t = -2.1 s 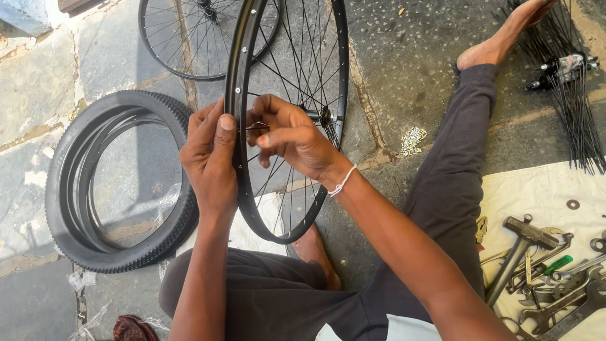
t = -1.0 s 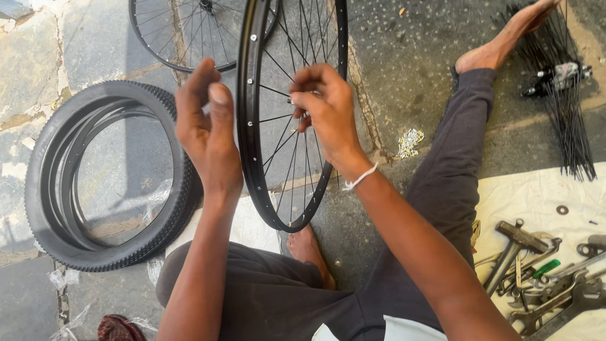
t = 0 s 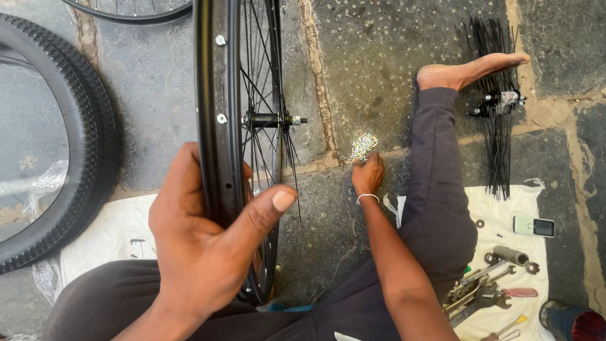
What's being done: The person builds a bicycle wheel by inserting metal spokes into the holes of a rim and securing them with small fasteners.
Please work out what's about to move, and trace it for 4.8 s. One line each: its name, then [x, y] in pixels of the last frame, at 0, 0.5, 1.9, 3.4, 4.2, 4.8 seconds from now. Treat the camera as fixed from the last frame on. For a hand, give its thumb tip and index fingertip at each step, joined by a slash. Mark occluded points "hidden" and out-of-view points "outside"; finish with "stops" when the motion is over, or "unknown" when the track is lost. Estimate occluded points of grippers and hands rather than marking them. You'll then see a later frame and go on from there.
black spoked bicycle wheel: [248, 120] [231, 131] [245, 162] [234, 141] [222, 143] [217, 143]
left hand: [285, 192]/[243, 180] [271, 200]/[236, 179] [323, 214]/[286, 187] [191, 176]/[181, 122] [171, 171]/[158, 119] [165, 168]/[156, 119]
right hand: [359, 159]/[368, 155] [360, 155]/[367, 154] [285, 210]/[259, 171] [233, 168]/[211, 131] [219, 161]/[200, 138] [210, 155]/[189, 142]

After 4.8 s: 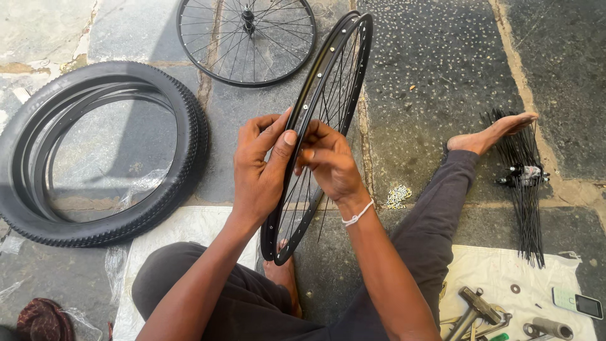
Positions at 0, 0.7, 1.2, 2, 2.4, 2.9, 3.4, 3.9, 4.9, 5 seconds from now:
black spoked bicycle wheel: [317, 134] [336, 127] [339, 125] [328, 126] [332, 131] [324, 122] [328, 126] [332, 135] [328, 141] [328, 140]
small silver spoke nipple: hidden hidden hidden hidden hidden hidden hidden [378, 144] [354, 151] [353, 151]
left hand: [292, 137]/[291, 112] [321, 153]/[312, 149] [343, 170]/[322, 147] [334, 167]/[318, 149] [344, 177]/[324, 150] [334, 178]/[312, 166] [353, 180]/[334, 166] [370, 172]/[351, 154] [376, 175]/[359, 152] [375, 174]/[358, 153]
right hand: [307, 146]/[295, 136] [338, 181]/[331, 183] [333, 158]/[338, 166] [334, 164]/[335, 166] [358, 171]/[361, 161] [393, 212]/[402, 212] [398, 205]/[405, 208] [390, 140]/[379, 134] [362, 154]/[354, 127] [366, 155]/[360, 126]

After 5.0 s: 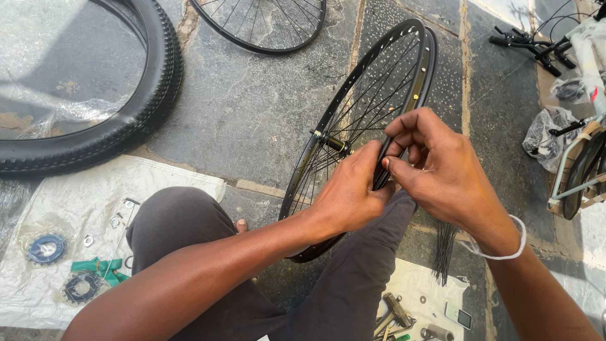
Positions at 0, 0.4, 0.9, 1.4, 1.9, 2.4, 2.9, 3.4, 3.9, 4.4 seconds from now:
black spoked bicycle wheel: [358, 140] [356, 134] [357, 132] [357, 134] [356, 133] [351, 131] [338, 121] [358, 110] [375, 115] [366, 120]
left hand: [395, 186]/[383, 162] [373, 142]/[362, 126] [325, 124]/[326, 112] [321, 123]/[320, 120] [319, 125]/[318, 119] [316, 119]/[315, 112] [336, 107]/[323, 83] [345, 129]/[327, 107] [370, 155]/[349, 137] [371, 179]/[353, 155]
right hand: [394, 167]/[397, 138] [361, 148]/[344, 138] [323, 135]/[306, 130] [320, 140]/[309, 131] [321, 140]/[312, 139] [315, 136]/[302, 134] [325, 148]/[330, 134] [319, 135]/[326, 127] [352, 205]/[357, 204] [345, 219]/[353, 218]

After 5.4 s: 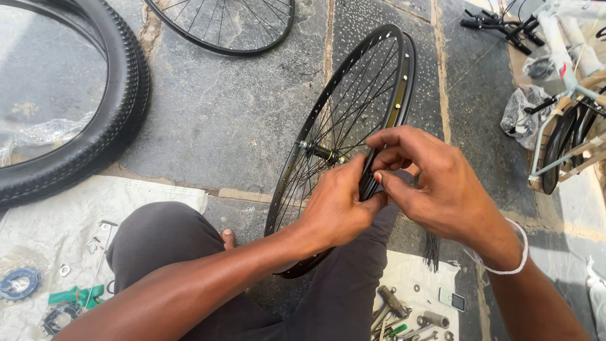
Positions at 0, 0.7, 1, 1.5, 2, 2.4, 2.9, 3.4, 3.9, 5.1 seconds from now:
black spoked bicycle wheel: [339, 152] [342, 144] [337, 142] [335, 141] [334, 142] [332, 141] [342, 137] [347, 136] [340, 132] [346, 127]
left hand: [388, 198]/[371, 178] [349, 155]/[345, 123] [316, 152]/[316, 120] [306, 146]/[307, 116] [307, 144]/[310, 114] [306, 142]/[303, 113] [329, 182]/[309, 160] [338, 194]/[322, 168] [333, 182]/[316, 159] [336, 195]/[331, 160]
right hand: [384, 175]/[372, 140] [341, 165]/[327, 149] [314, 159]/[297, 140] [308, 154]/[293, 155] [309, 156]/[295, 147] [307, 152]/[291, 136] [310, 191]/[303, 188] [303, 152]/[302, 164] [292, 151]/[293, 160] [346, 196]/[349, 194]

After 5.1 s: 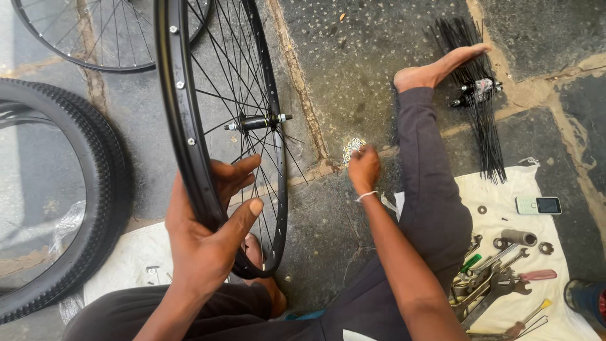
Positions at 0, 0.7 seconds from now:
left hand: [257, 204]/[229, 170] [274, 197]/[250, 179]
right hand: [353, 147]/[356, 143] [355, 159]/[365, 160]

